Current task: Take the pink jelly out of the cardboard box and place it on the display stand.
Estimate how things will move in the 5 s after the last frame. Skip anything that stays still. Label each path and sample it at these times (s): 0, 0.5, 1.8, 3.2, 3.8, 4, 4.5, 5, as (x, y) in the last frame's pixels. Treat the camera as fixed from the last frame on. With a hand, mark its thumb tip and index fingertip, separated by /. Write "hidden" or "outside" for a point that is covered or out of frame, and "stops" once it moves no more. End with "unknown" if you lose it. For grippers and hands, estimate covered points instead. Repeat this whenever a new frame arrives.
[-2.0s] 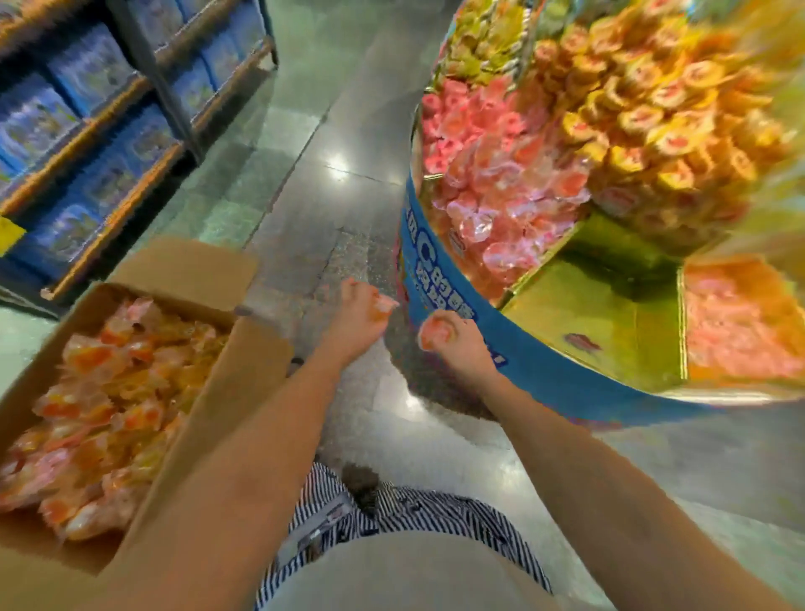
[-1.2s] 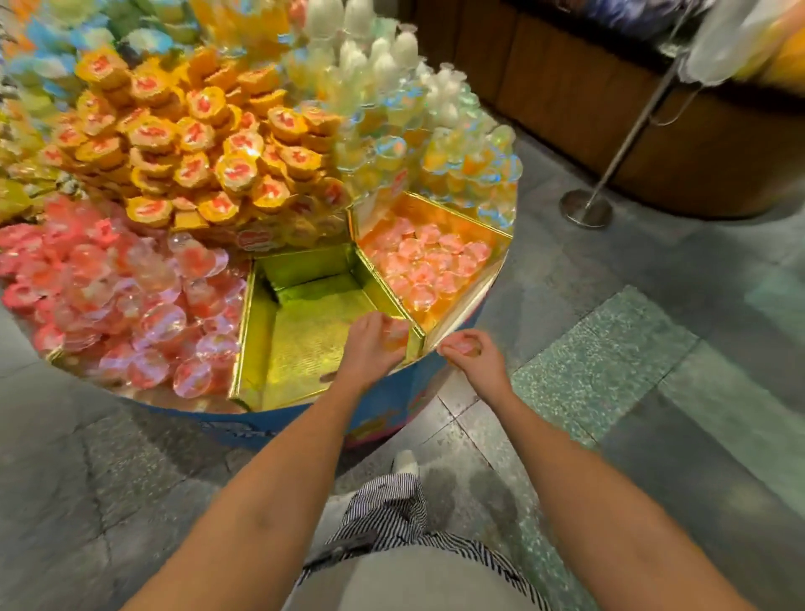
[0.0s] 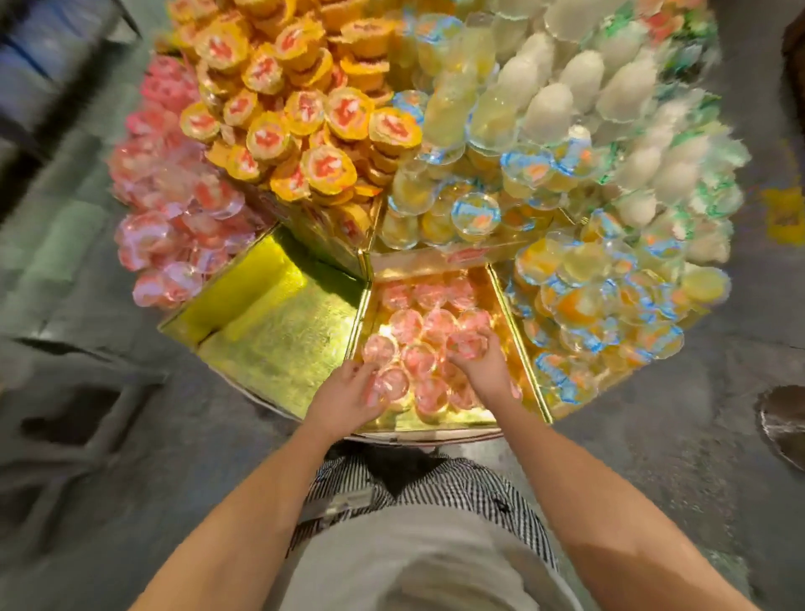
pink jelly cup: (385, 385) (380, 418) (377, 400) stops
pink jelly cup: (467, 345) (453, 334) (467, 286) (467, 279) stops
left hand: (389, 405)/(375, 370) (391, 411)/(365, 389) (407, 353)/(391, 326) (318, 307)/(312, 272) outside outside outside outside
right hand: (443, 352)/(474, 331) (438, 341)/(460, 320) (453, 290)/(481, 279) (351, 293)/(379, 265) (22, 425)/(50, 370) outside outside outside

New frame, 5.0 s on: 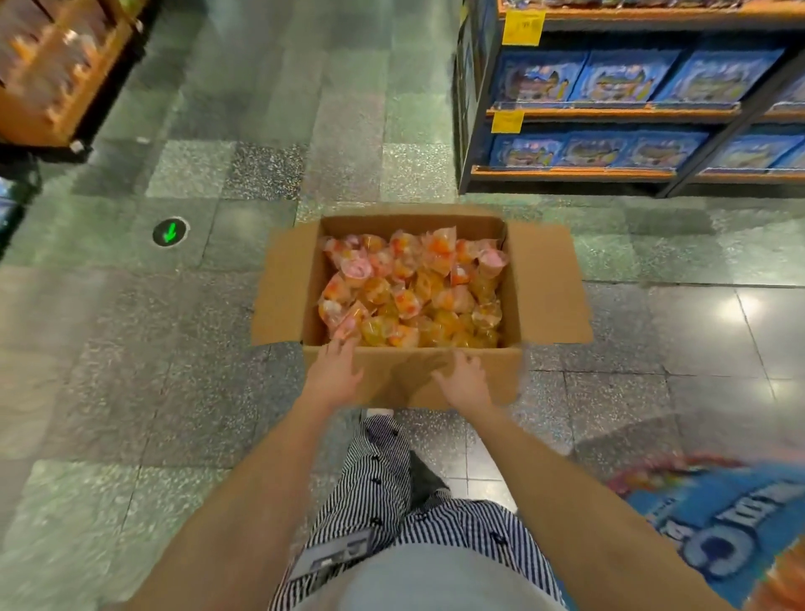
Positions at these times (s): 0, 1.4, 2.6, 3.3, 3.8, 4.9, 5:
pink jelly cup: (346, 328) (352, 316) outside outside outside outside outside
pink jelly cup: (402, 335) (403, 306) outside outside outside outside outside
left hand: (361, 367)/(355, 330) (354, 340)/(357, 315) outside outside outside outside outside
right hand: (435, 370)/(454, 352) (399, 327)/(417, 320) outside outside outside outside outside

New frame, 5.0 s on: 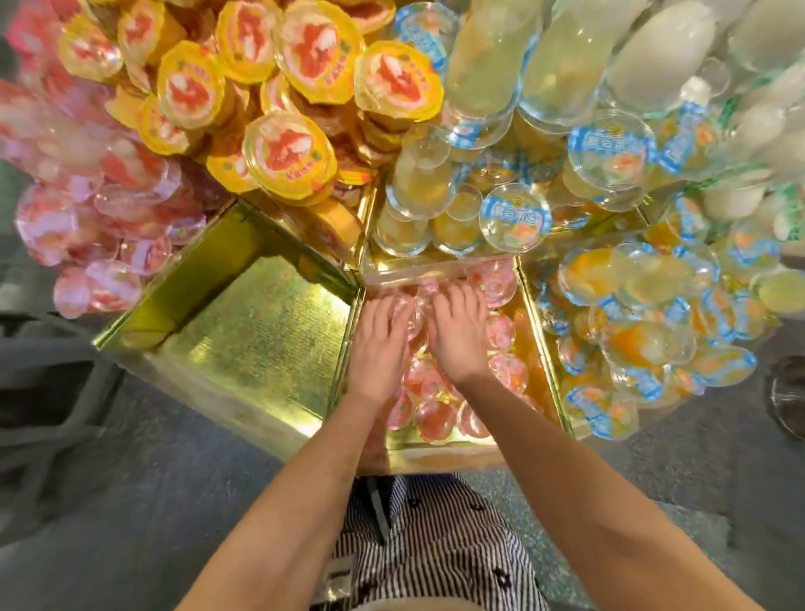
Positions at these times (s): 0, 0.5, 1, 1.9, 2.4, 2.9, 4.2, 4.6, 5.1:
left hand: (397, 342)/(405, 303) (392, 339)/(403, 300) (393, 349)/(408, 301) (65, 437)/(68, 384) outside outside outside outside outside
right hand: (439, 321)/(438, 301) (447, 324)/(433, 290) (452, 325)/(440, 294) (134, 412)/(169, 368) outside outside outside outside outside

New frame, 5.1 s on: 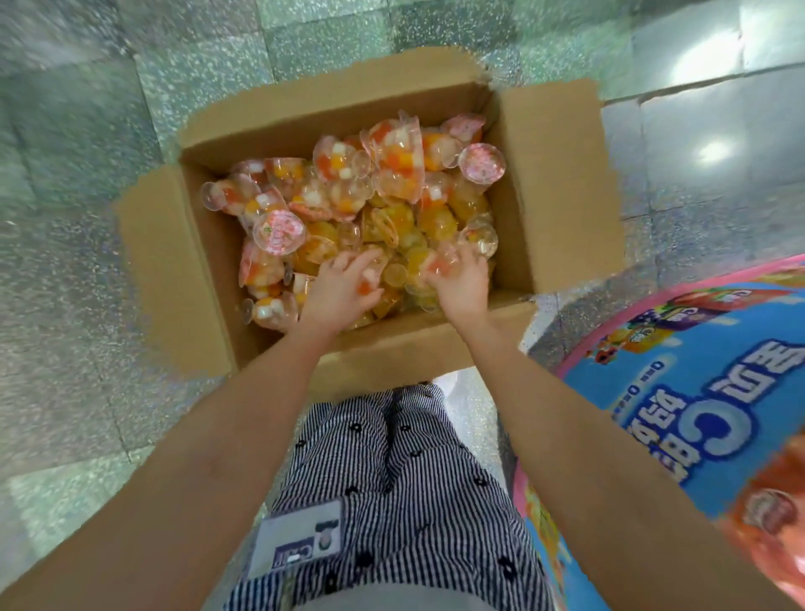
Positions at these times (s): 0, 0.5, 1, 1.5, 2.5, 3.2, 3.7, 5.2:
pink jelly cup: (366, 273) (440, 385) (588, 571) outside outside outside outside outside
pink jelly cup: (441, 265) (538, 431) outside outside outside outside outside outside
left hand: (381, 288)/(377, 250) (453, 380)/(441, 356) (633, 588)/(605, 527) outside outside outside outside outside
right hand: (425, 274)/(448, 247) (500, 422)/(532, 380) outside outside outside outside outside outside

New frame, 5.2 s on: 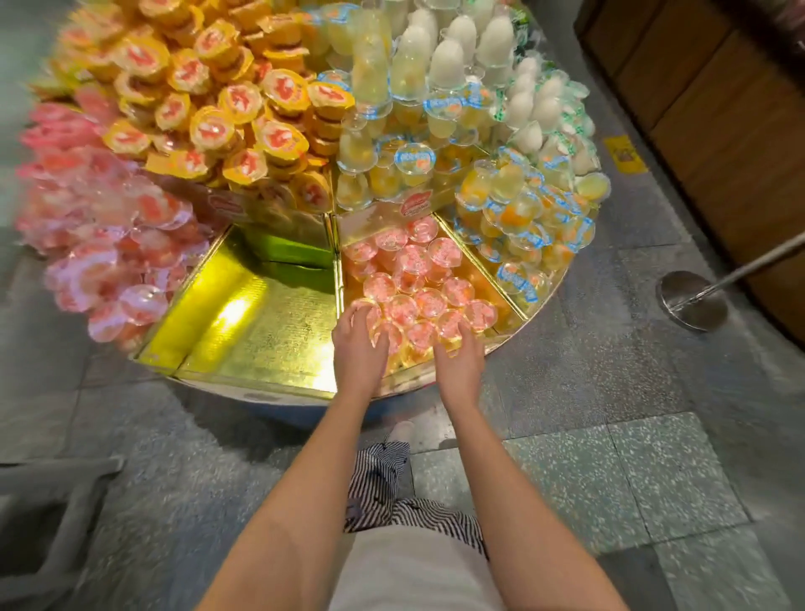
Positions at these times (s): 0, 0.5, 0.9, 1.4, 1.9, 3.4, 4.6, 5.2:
left hand: (383, 330)/(371, 308) (276, 474)/(257, 437) outside outside outside outside outside outside
right hand: (437, 340)/(459, 322) (340, 474)/(371, 437) (92, 563)/(126, 500) outside outside outside outside outside

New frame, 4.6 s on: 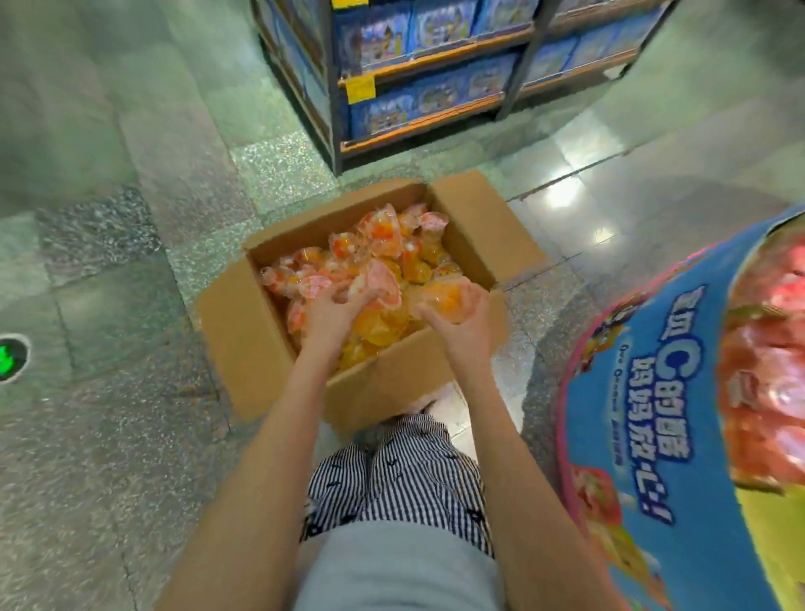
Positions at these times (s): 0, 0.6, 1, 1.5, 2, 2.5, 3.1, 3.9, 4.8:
pink jelly cup: (374, 285) (668, 438) outside outside outside outside outside outside outside
pink jelly cup: (445, 300) (766, 559) outside outside outside outside outside outside outside
left hand: (379, 286)/(351, 282) (670, 439)/(628, 417) outside outside outside outside outside outside outside
right hand: (421, 306)/(462, 284) (701, 510)/(786, 534) outside outside outside outside outside outside outside

